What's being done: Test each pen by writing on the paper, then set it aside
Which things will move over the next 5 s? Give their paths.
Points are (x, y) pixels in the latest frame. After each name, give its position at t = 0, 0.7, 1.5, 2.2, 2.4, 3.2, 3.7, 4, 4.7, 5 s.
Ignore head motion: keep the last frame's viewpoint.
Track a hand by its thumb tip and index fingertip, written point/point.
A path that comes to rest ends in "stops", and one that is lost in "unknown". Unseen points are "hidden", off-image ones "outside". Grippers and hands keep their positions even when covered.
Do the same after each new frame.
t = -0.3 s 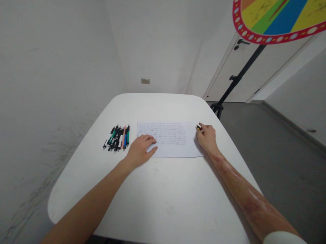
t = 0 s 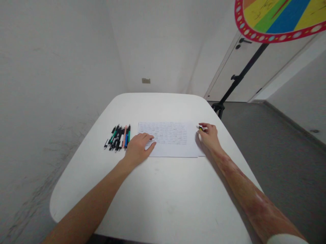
yellow and black pen: (202, 131) hidden hidden (206, 137) stops
green pen with black grip: (129, 134) (129, 134) (137, 130) (166, 147) (166, 147) (165, 147) (163, 147) stops
small silver pen tip cone: hidden (129, 126) (143, 118) (178, 143) (178, 145) (175, 145) (174, 145) stops
left hand: (154, 142)/(154, 140) (130, 135)/(127, 136) (136, 134)/(134, 134) (163, 150)/(161, 148) (163, 150)/(161, 148) (160, 148)/(160, 149) (161, 147)/(157, 149) (165, 151)/(159, 146) stops

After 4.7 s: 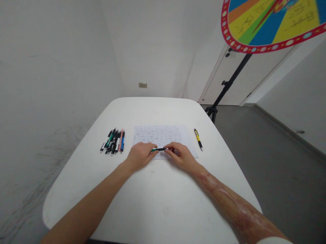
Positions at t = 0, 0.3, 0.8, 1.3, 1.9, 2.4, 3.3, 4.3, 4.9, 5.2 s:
green pen with black grip: (155, 150) (155, 150) (155, 151) (155, 150) (153, 148) (150, 148) (151, 150) (141, 152) (139, 155) (139, 155)
thin ink refill: hidden hidden hidden hidden hidden (162, 144) (163, 147) (166, 142) (160, 143) (152, 146)
small silver pen tip cone: (166, 149) (166, 149) (166, 149) (165, 148) (170, 142) (170, 145) hidden (170, 146) stops
small pen spring: hidden hidden hidden hidden hidden hidden hidden hidden (173, 140) (165, 146)
left hand: (158, 152)/(155, 149) (157, 152)/(155, 150) (158, 153)/(155, 150) (157, 153)/(156, 151) (155, 150)/(153, 148) (154, 149)/(153, 148) (155, 152)/(153, 151) (146, 141)/(139, 148) (151, 148)/(149, 150) (149, 152)/(146, 156)
right hand: (165, 151)/(164, 150) (165, 150)/(164, 150) (165, 151)/(163, 150) (165, 150)/(163, 149) (171, 145)/(166, 142) (172, 147)/(168, 146) (169, 145)/(170, 148) (175, 141)/(176, 144) (176, 141)/(177, 143) (168, 148)/(168, 149)

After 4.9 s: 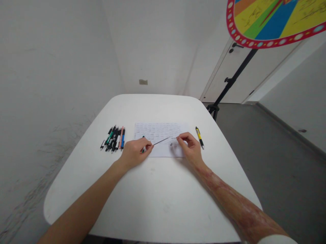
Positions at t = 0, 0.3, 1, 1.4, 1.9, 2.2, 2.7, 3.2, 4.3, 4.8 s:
thin ink refill: (161, 141) (153, 143) (154, 144) (154, 144) (154, 144) (153, 142) (155, 143) (152, 135) (160, 143) (160, 145)
small pen spring: (174, 138) (167, 143) (167, 146) (167, 146) hidden hidden hidden (162, 143) (167, 143) hidden
left hand: (151, 146)/(150, 148) (149, 149)/(147, 153) (140, 138)/(139, 140) (140, 138)/(140, 139) (150, 140)/(146, 142) (153, 145)/(150, 147) (154, 148)/(152, 144) (148, 140)/(147, 140) (151, 145)/(153, 145) (154, 147)/(155, 146)
right hand: (178, 138)/(178, 140) (169, 146)/(169, 147) (178, 138)/(178, 140) (179, 137)/(178, 136) (168, 149)/(165, 144) (166, 148)/(164, 146) (166, 148)/(164, 147) (167, 145)/(163, 145) (170, 144)/(166, 144) (166, 148)/(166, 144)

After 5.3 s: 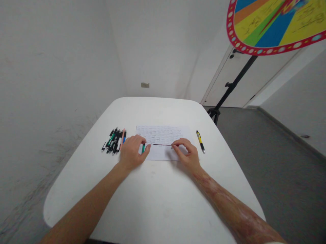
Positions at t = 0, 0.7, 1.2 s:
green pen with black grip: (143, 148) (147, 154) (149, 147)
thin ink refill: (162, 145) (172, 141) (172, 142)
left hand: (149, 145)/(146, 144) (151, 152)/(147, 150) (151, 148)/(149, 148)
right hand: (174, 145)/(173, 147) (181, 140)/(180, 140) (181, 140)/(180, 141)

